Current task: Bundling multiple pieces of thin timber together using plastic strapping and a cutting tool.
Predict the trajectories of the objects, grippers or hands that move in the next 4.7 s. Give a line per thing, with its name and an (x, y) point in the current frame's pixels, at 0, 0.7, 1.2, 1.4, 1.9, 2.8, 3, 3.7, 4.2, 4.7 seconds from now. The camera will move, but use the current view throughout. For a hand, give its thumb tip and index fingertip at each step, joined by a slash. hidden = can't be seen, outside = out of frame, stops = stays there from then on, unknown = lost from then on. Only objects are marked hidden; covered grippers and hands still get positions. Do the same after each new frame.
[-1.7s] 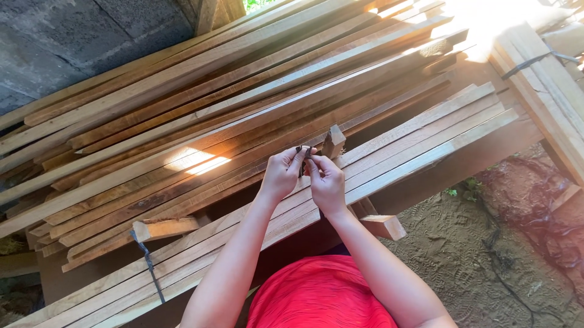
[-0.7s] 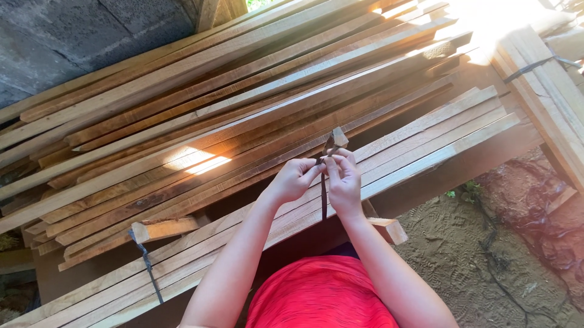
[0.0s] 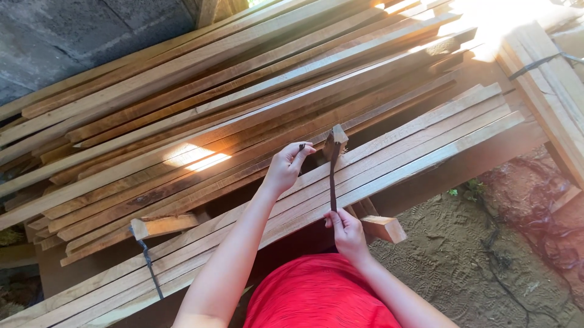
black plastic strap: (332, 187) (307, 165) (305, 167) (309, 178) (312, 172) (301, 168) (304, 169) (304, 172) stops
left hand: (308, 150)/(313, 152) (301, 177)/(307, 178) (304, 166)/(307, 171) (298, 161)/(303, 165) (296, 163)/(295, 163) (300, 167)/(293, 163) (303, 163)/(304, 166) (304, 172)/(302, 175) stops
right hand: (331, 215)/(326, 217) (306, 167)/(301, 168) (311, 175)/(306, 169) (326, 206)/(322, 208) (316, 184)/(312, 187) (307, 172)/(304, 182) (307, 170)/(305, 175) (305, 174)/(312, 176) (308, 180)/(311, 177) (303, 178)/(300, 170)

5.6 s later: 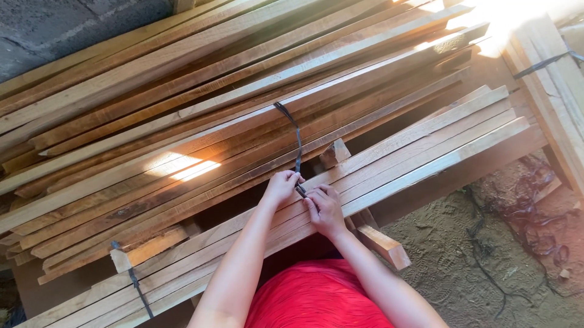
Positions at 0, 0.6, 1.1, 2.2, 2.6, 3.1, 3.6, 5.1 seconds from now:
left hand: (299, 175)/(301, 183) (298, 171)/(303, 179) (306, 178)/(304, 185) (297, 168)/(302, 176) (296, 165)/(301, 174) (308, 184)/(307, 184) stops

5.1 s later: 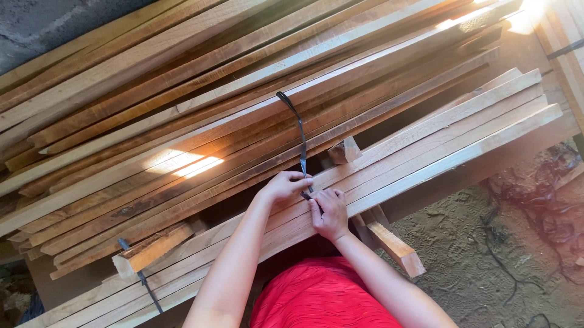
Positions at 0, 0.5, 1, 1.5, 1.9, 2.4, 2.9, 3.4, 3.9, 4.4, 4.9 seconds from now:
bundle of pale timber strips: (294, 220) (294, 220) (294, 227) (291, 228) (289, 231) (292, 229) (294, 228) (289, 232) stops
left hand: (309, 182)/(308, 178) (303, 163)/(305, 174) (300, 163)/(304, 174) (307, 175)/(305, 181) (305, 180)/(308, 185) (304, 165)/(309, 178) (302, 165)/(308, 179) (314, 190)/(312, 190) (305, 164)/(308, 177) (300, 167)/(306, 179) (311, 183)/(310, 189)
right hand: (310, 201)/(311, 201) (309, 201)/(310, 199) (312, 205)/(312, 205) (309, 206)/(309, 205) (314, 210)/(311, 209) (311, 206)/(311, 204) (313, 211)/(315, 212) (312, 211)/(314, 212) (312, 210)/(314, 212) (314, 211)/(313, 211) (311, 217)/(313, 214)

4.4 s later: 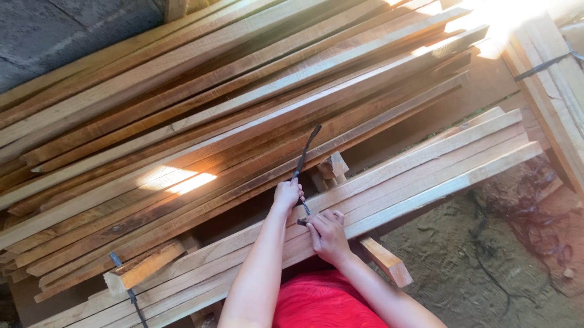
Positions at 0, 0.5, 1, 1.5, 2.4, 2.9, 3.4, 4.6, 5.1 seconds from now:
left hand: (298, 179)/(303, 190) (308, 195)/(307, 201) (307, 206)/(307, 201) (308, 206)/(307, 201) (305, 198)/(300, 202) (305, 199)/(300, 200) (305, 186)/(308, 194) (310, 202)/(306, 203) (311, 206)/(308, 199)

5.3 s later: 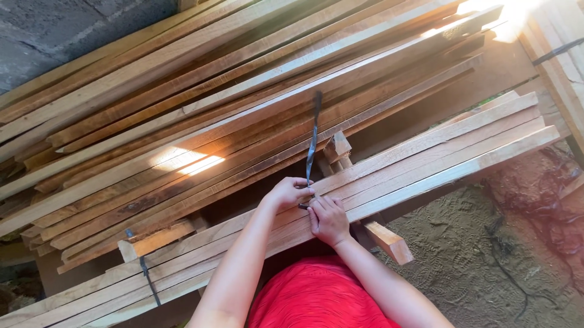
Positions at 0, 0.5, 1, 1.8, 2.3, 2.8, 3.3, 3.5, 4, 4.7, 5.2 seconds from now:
black plastic strap: (311, 192) (311, 191) (313, 190) (307, 178) (311, 190) (308, 192) (307, 186) (308, 181) (313, 167) (313, 178) (312, 178)
left hand: (313, 192)/(312, 185) (310, 190)/(311, 185) (309, 185)/(306, 186) (299, 165)/(304, 174) (299, 165)/(304, 174) (299, 165)/(304, 176) (298, 162)/(304, 174) (299, 163)/(305, 174) (309, 171)/(317, 167) (305, 181)/(307, 176) (310, 179)/(310, 179)
right hand: (309, 208)/(312, 207) (309, 208)/(312, 206) (309, 207)/(312, 203) (312, 173)/(309, 184) (321, 197)/(318, 205) (315, 201)/(313, 208) (319, 183)/(313, 187) (313, 172)/(315, 171) (311, 175)/(309, 173) (311, 174)/(309, 177) (310, 182)/(310, 172)

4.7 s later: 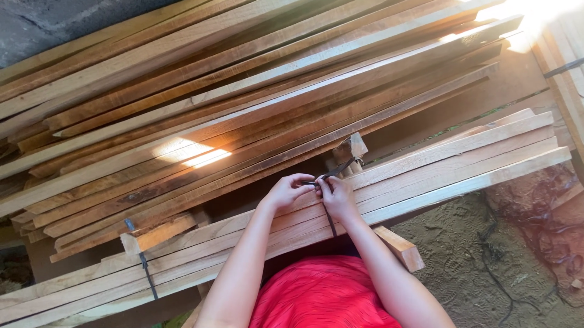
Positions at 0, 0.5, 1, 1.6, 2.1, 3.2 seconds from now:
left hand: (312, 187)/(314, 181) (317, 185)/(317, 185) (317, 185)/(318, 185) (318, 186)/(320, 188) (319, 176)/(318, 186) (306, 170)/(313, 181)
right hand: (319, 181)/(317, 184) (318, 189)/(319, 179) (323, 189)/(320, 192) (313, 191)/(318, 196) (322, 188)/(329, 190) (326, 198)/(325, 201)

